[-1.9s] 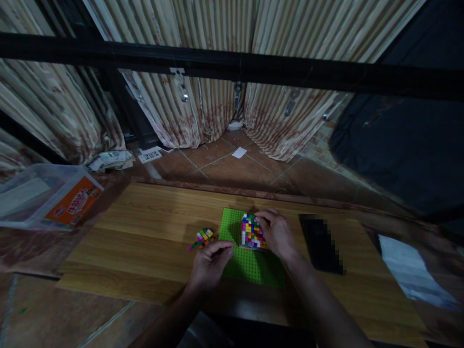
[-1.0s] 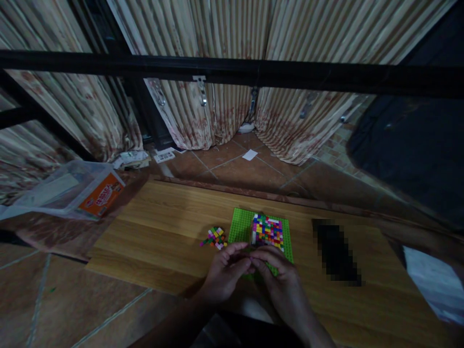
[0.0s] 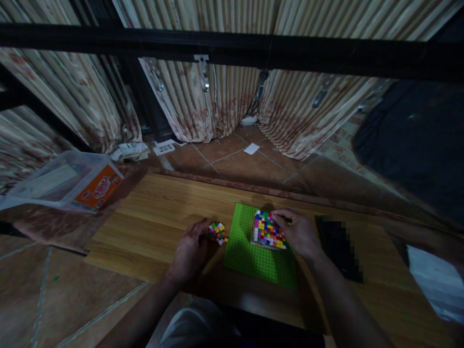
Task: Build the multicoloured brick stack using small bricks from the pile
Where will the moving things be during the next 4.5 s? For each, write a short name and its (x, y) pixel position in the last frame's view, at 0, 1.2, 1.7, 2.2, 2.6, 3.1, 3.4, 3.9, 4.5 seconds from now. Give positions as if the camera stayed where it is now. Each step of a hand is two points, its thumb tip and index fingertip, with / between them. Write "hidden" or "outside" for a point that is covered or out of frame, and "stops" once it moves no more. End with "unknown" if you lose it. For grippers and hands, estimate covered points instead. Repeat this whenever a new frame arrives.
small green brick: hidden hidden hidden hidden hidden hidden hidden (243, 247) (267, 241)
left hand: (201, 239)/(212, 224) (204, 236)/(209, 230) (202, 240)/(210, 228) (206, 238)/(213, 229) (206, 238)/(213, 229) (209, 239)/(214, 230) (206, 238)/(212, 230) (238, 250)/(241, 236) (247, 248)/(246, 237)
right hand: (273, 215)/(269, 217) (227, 241)/(221, 240) (251, 248)/(247, 245) (285, 218)/(276, 216) (277, 214)/(270, 218) (274, 215)/(271, 203) (275, 215)/(272, 203) (248, 254)/(239, 245) (269, 247)/(263, 242)

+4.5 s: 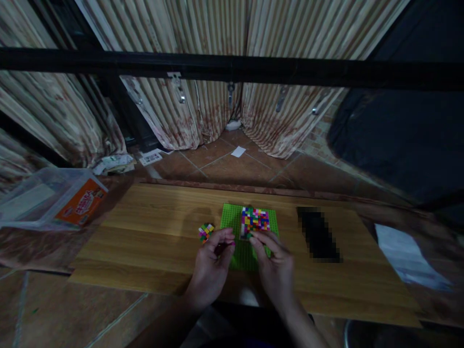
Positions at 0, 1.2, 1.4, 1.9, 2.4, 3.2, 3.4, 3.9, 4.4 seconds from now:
left hand: (234, 243)/(233, 234) (216, 246)/(217, 237) (216, 246)/(217, 237) (217, 248)/(217, 238) (227, 243)/(226, 233) (247, 249)/(247, 246) (242, 241)/(243, 241) (201, 230)/(200, 228) (198, 237)/(202, 229)
right hand: (252, 240)/(247, 236) (267, 211)/(258, 203) (265, 211)/(255, 197) (262, 211)/(253, 197) (269, 214)/(267, 201) (251, 255)/(241, 246) (267, 235)/(260, 230) (265, 211)/(262, 212) (264, 213)/(262, 213)

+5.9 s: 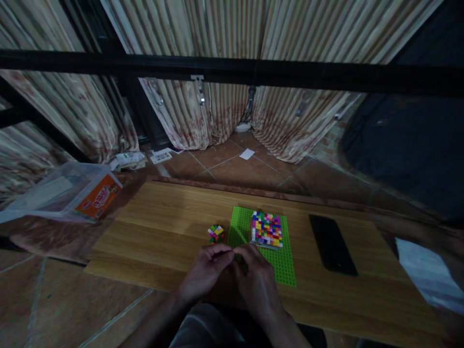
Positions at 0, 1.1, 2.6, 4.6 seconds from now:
right hand: (236, 259)/(229, 257) (285, 218)/(280, 217) (256, 251)/(252, 246) (265, 216)/(261, 222)

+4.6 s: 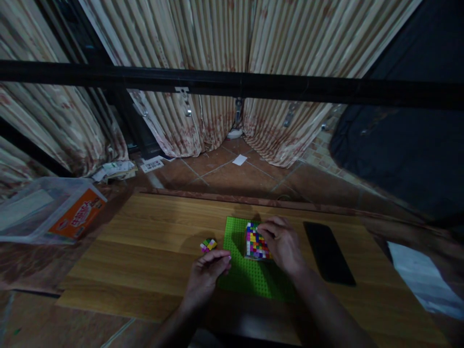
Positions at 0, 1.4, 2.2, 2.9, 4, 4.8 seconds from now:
right hand: (259, 228)/(256, 235) (261, 235)/(256, 236) (255, 226)/(254, 226) (262, 227)/(263, 220) (219, 255)/(215, 259) (265, 230)/(259, 231)

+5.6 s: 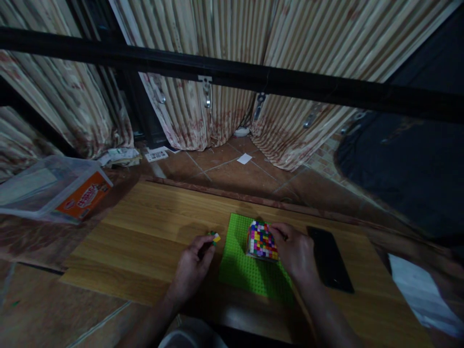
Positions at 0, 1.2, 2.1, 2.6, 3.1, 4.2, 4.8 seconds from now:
small green brick: hidden (239, 243) (253, 243) (254, 224) (255, 223) hidden hidden
small orange brick: hidden hidden hidden hidden hidden (249, 238) (264, 267)
left hand: (214, 247)/(216, 238) (239, 238)/(240, 237) (248, 239)/(248, 242) (252, 229)/(256, 226) (250, 230)/(255, 226) (254, 238)/(252, 236) (272, 277)/(260, 274)
right hand: (273, 225)/(268, 229) (256, 238)/(249, 231) (254, 247)/(250, 244) (260, 226)/(255, 225) (261, 221)/(258, 218) (256, 246)/(248, 239) (270, 278)/(259, 273)

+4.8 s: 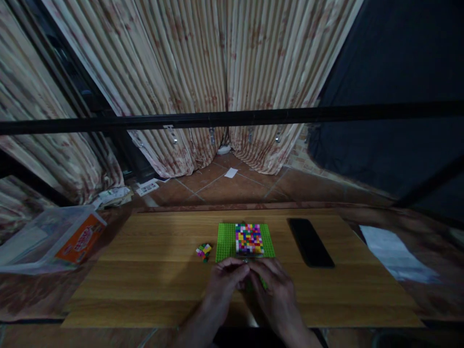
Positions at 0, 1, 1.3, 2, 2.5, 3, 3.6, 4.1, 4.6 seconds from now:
small orange brick: (246, 261) (249, 228) (248, 226) hidden hidden hidden hidden hidden hidden
small green brick: hidden hidden hidden hidden hidden (212, 253) (211, 250) (235, 255) hidden
small pale pink brick: hidden hidden hidden hidden hidden hidden (209, 254) (229, 262) (226, 262)
left hand: (251, 266)/(247, 269) (198, 251)/(198, 254) (197, 249)/(197, 253) (195, 263)/(197, 250) (208, 266)/(206, 246) (206, 265)/(206, 248) (210, 255)/(214, 256) (230, 263)/(231, 269) (227, 264)/(228, 269)
right hand: (252, 269)/(243, 267) (250, 229)/(250, 227) (249, 229)/(251, 225) (251, 228)/(255, 218) (215, 251)/(204, 246) (215, 252)/(211, 256) (214, 253)/(211, 255) (238, 257)/(231, 254) (255, 228)/(252, 229)

